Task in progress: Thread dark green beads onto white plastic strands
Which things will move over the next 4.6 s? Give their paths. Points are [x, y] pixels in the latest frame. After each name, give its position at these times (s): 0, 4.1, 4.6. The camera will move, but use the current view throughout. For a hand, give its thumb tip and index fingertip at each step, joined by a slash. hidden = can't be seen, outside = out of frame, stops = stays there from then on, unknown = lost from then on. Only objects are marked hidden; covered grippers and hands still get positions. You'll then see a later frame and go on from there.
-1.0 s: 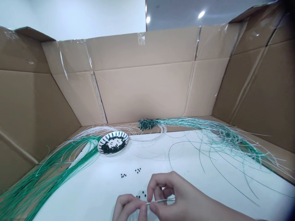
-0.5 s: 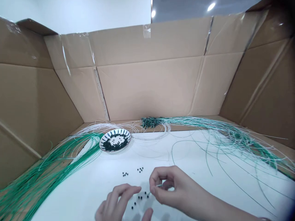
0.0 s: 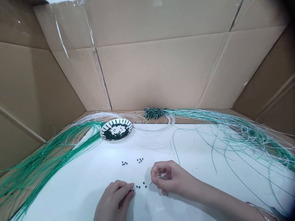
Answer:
thin white and green plastic strands: [160, 177] [133, 178] [137, 190]
left hand: [132, 188]/[136, 187] outside [112, 190]/[106, 172]
right hand: [149, 184]/[154, 182] [118, 182]/[129, 186] [117, 195]/[122, 200]

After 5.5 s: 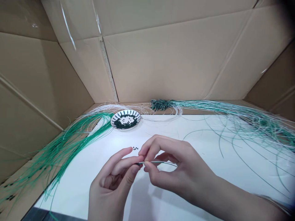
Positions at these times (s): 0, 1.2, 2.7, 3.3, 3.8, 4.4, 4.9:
thin white and green plastic strands: [160, 162] [163, 166] [162, 169] [169, 158] [181, 150] [194, 141] [205, 142]
dark green bead: [140, 165] [142, 166] [142, 169] [154, 159] [162, 139] [170, 120] [170, 117]
left hand: [137, 162]/[128, 149] [144, 161]/[131, 152] [141, 174]/[132, 161] [87, 160]/[93, 156] outside [132, 125]/[130, 121] [124, 121]/[122, 119]
right hand: [144, 167]/[151, 172] [146, 169]/[150, 173] [140, 174]/[150, 178] [149, 156]/[159, 168] unknown

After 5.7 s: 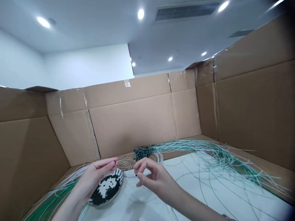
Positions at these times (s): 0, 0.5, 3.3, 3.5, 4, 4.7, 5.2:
thin white and green plastic strands: [164, 202] [160, 171] stops
dark green bead: [136, 175] [146, 168] stops
dark green bead: [115, 162] [141, 168] [144, 170] stops
left hand: [114, 160]/[116, 159] [145, 168]/[140, 162] [140, 172]/[146, 169] [141, 172]/[146, 171] [141, 170]/[145, 171] [141, 168]/[139, 161] [141, 166]/[140, 163]
right hand: [133, 178]/[140, 180] [145, 169]/[152, 172] [148, 174]/[156, 177] [149, 175]/[156, 177] [148, 173]/[157, 175] [145, 167]/[151, 172] [146, 172]/[151, 174]

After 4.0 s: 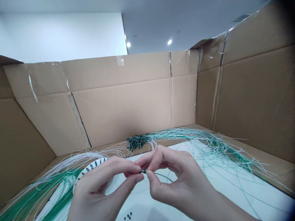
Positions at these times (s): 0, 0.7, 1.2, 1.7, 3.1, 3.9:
thin white and green plastic strands: [161, 176] [163, 172] [162, 174] [162, 176] [164, 174] [169, 192]
left hand: [137, 171]/[142, 173] [137, 169]/[134, 159] [136, 165]/[135, 162] [135, 169]/[139, 167] [136, 168]/[141, 166] [135, 169]/[139, 169]
right hand: [146, 175]/[160, 181] [142, 167]/[152, 175] [143, 174]/[151, 178] [147, 173]/[154, 183] [143, 172]/[151, 182] [141, 171]/[146, 180]

